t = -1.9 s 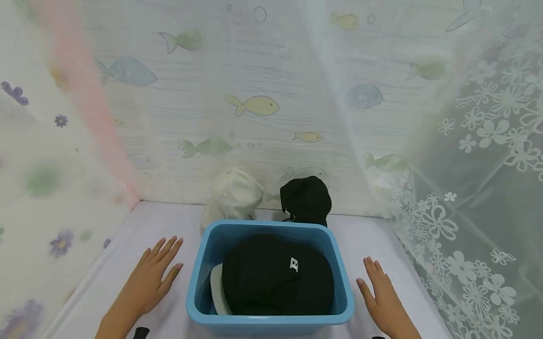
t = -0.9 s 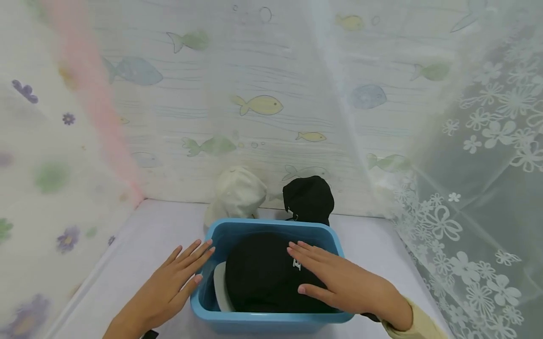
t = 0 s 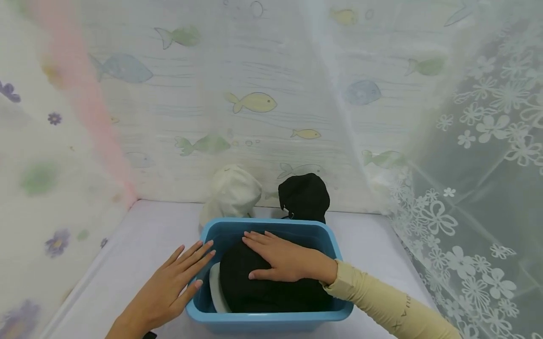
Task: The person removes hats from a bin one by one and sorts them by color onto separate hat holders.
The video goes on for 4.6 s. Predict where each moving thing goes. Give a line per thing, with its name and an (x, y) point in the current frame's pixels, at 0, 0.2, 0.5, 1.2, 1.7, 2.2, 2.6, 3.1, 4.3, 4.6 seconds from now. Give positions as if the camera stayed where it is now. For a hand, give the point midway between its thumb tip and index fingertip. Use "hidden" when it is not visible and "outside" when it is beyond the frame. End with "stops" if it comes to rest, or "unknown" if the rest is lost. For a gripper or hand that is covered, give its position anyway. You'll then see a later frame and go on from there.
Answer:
black cap with white R logo: (273, 278) (273, 278) (274, 278) (275, 276) (274, 273) (273, 269) (274, 263) (280, 251) (310, 184) (311, 179)
right hand: (243, 256) (244, 258) (244, 259) (249, 255) (255, 251) (262, 246) (268, 235) (276, 221) (318, 157) (317, 156)

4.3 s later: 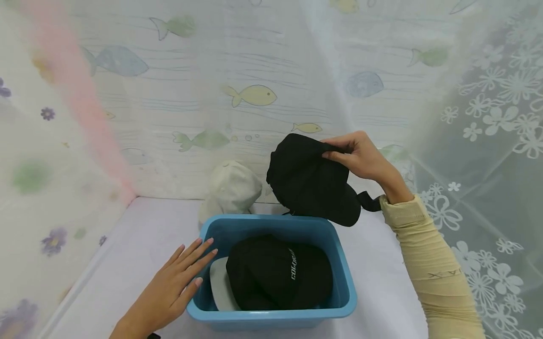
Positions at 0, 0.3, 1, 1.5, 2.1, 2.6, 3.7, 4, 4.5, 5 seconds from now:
black cap with white R logo: (311, 179) (312, 174) (312, 185) (309, 188) (308, 191) (308, 193) (304, 190) stops
right hand: (318, 151) (318, 151) (315, 161) (310, 164) (309, 173) (308, 176) (308, 178) (332, 184) (350, 203) (343, 214)

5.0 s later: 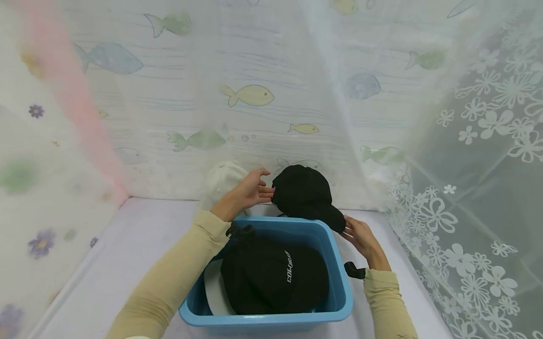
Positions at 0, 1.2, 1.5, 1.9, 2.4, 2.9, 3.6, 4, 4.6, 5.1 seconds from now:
black cap with white R logo: (306, 194) (312, 192) (312, 196) (310, 198) (309, 199) (308, 198) (312, 199) (319, 203) stops
left hand: (266, 177) (280, 180) (279, 181) (279, 186) (281, 190) (277, 190) (276, 187) (294, 183) (259, 226) (214, 266)
right hand: (340, 216) (339, 203) (338, 202) (336, 207) (334, 210) (332, 213) (342, 220) (348, 216) (325, 233) (275, 246)

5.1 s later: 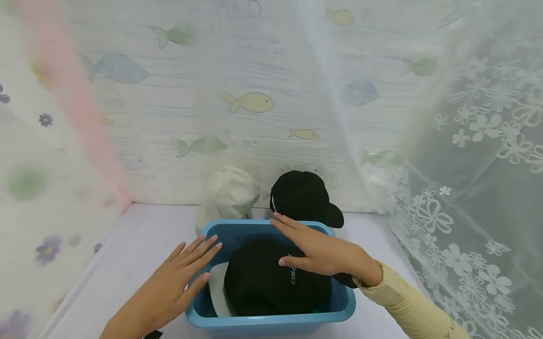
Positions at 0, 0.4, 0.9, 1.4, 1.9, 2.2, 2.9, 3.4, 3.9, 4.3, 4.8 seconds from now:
black cap with white COLORADO lettering: (277, 279) (277, 279) (277, 279) (275, 277) (273, 276) (275, 273) (278, 265) (279, 258) (287, 238) (306, 200) (312, 181)
left hand: (216, 258) (210, 270) stops
right hand: (272, 241) (249, 259) (244, 270) (248, 267) (258, 263) (264, 256) (276, 243) (283, 234) (299, 212) (322, 177) (323, 155)

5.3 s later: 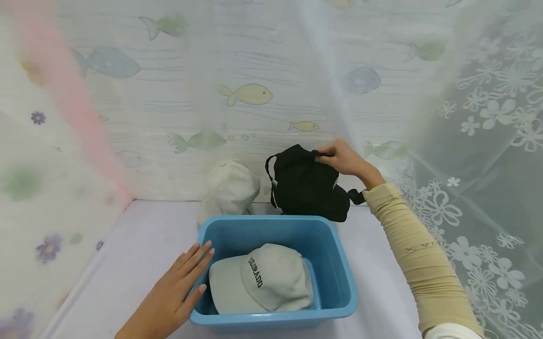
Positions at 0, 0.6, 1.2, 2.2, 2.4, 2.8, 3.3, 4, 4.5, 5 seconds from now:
left hand: (208, 267) (207, 267) (207, 267) (214, 264) (233, 245) (261, 173) (267, 170) (268, 172) (276, 173) (276, 167)
right hand: (311, 159) (306, 167) (306, 174) (313, 169) (323, 164) (348, 184) (348, 205) (343, 205) (337, 201) (338, 197)

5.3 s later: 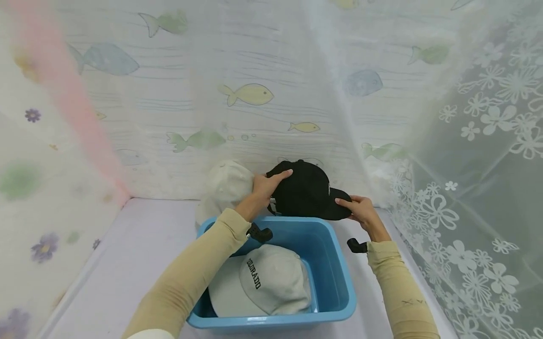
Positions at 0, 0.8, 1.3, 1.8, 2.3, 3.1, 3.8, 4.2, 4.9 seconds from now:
left hand: (275, 172) (278, 182) (276, 184) (287, 190) (283, 227) (292, 251) (286, 265) (288, 263) (287, 257)
right hand: (339, 199) (336, 203) (340, 202) (345, 190) (327, 237) (320, 277) stops

